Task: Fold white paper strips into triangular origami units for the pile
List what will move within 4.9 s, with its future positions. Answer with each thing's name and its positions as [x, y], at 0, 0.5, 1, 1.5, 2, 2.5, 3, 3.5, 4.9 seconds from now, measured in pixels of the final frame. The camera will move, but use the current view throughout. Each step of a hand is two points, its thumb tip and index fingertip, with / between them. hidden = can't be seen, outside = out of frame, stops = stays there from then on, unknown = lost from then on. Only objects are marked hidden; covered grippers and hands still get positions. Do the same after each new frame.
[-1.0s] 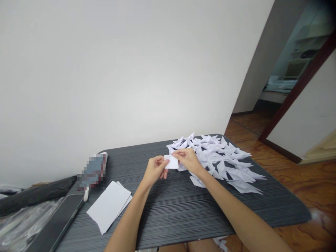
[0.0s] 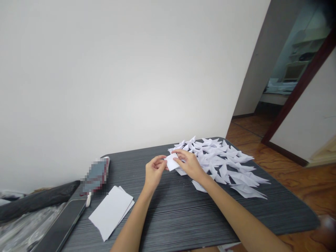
left hand: [168, 161]/[167, 158] [169, 161]/[167, 158] [168, 160]/[168, 159] [170, 163]/[171, 162] [170, 163]/[172, 162] [170, 164]/[168, 154] [170, 163]/[168, 153] [169, 163]/[170, 165] [170, 164]/[170, 162]
right hand: [174, 158]/[171, 152] [173, 161]/[175, 156] [175, 160]/[169, 161] [178, 164]/[169, 166] [179, 166]/[169, 169] [175, 162]/[170, 151] [174, 162]/[171, 151] [173, 160]/[173, 164] [175, 156]/[179, 162]

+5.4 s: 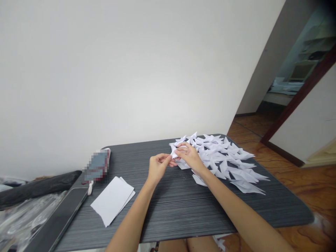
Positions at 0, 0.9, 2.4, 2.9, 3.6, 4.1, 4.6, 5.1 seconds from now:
left hand: [174, 156]/[174, 158] [168, 153]/[169, 150] [171, 159]/[168, 149] [168, 155]/[171, 151] [172, 160]/[179, 153] [175, 157]/[177, 155] [172, 157]/[171, 152] [172, 157]/[170, 153]
right hand: [175, 152]/[177, 149] [179, 151]/[174, 148] [175, 152]/[174, 154] [174, 153]/[173, 152] [175, 152]/[174, 141] [173, 154]/[170, 144] [172, 158]/[170, 144] [172, 159]/[170, 144]

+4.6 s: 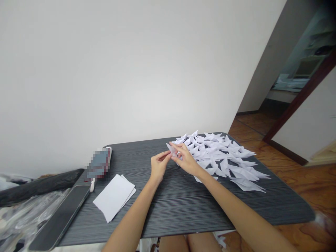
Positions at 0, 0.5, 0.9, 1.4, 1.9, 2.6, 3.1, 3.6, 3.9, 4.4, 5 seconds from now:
folded white origami paper: [173, 150] [172, 151] [174, 154] [174, 151] [173, 154] [177, 157] [177, 159] [176, 165] [174, 166] [174, 158] [173, 152]
left hand: [172, 155]/[171, 151] [172, 155]/[171, 151] [171, 156]/[172, 153] [172, 158]/[175, 154] [168, 153]/[170, 149] [172, 157]/[171, 147] [174, 157]/[176, 154] [174, 157]/[175, 162] [171, 154]/[170, 160] [169, 153]/[170, 159] [173, 157]/[172, 147]
right hand: [172, 157]/[170, 142] [172, 157]/[170, 143] [176, 156]/[171, 143] [175, 155]/[174, 141] [180, 151]/[170, 147] [176, 150]/[174, 150] [175, 152]/[176, 157] [174, 156]/[178, 165] [170, 162]/[171, 161] [172, 167]/[168, 149] [175, 159]/[170, 146]

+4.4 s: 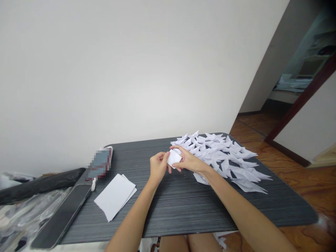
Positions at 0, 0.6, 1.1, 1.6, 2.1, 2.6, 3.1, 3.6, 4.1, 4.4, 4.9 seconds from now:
left hand: [170, 153]/[171, 159] [174, 157]/[173, 147] [172, 155]/[172, 150] [173, 156]/[175, 156] [172, 155]/[173, 154] [171, 154]/[170, 152] [170, 153]/[171, 152] [172, 155]/[170, 154] [170, 154]/[171, 153] [172, 160]/[178, 154] [170, 157]/[175, 155]
right hand: [173, 167]/[169, 149] [176, 159]/[171, 146] [175, 161]/[169, 148] [174, 157]/[173, 154] [176, 153]/[177, 153] [175, 153]/[176, 152] [180, 152]/[185, 153] [176, 152]/[184, 153] [176, 153]/[176, 146] [178, 153]/[175, 151] [184, 162]/[173, 151]

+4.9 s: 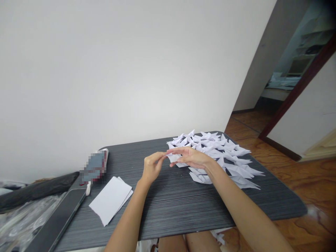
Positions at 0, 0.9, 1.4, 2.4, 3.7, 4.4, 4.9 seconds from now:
right hand: [178, 163]/[168, 152] [175, 157]/[168, 155] [176, 157]/[171, 159] [176, 150]/[174, 150] [174, 155]/[170, 153] [176, 152]/[170, 147] [176, 153]/[174, 153]

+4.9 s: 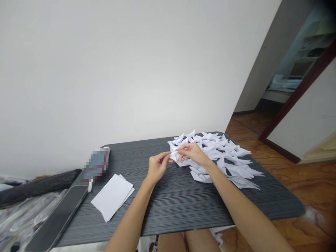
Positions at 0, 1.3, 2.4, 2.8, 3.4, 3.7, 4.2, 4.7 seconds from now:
folded white origami paper: [174, 155] [173, 153] [170, 153] [168, 153] [168, 156] [169, 154] [172, 161] [170, 160]
left hand: [170, 156]/[173, 154] [173, 157]/[172, 153] [171, 159]/[169, 149] [168, 158]/[168, 149] [167, 156]/[168, 155] [171, 156]/[167, 148] [170, 158]/[172, 163] [169, 155]/[171, 158]
right hand: [177, 152]/[176, 152] [172, 156]/[168, 146] [171, 155]/[169, 150] [169, 156]/[166, 155] [173, 153]/[168, 155] [171, 156]/[169, 148] [170, 155]/[170, 158] [171, 156]/[169, 159]

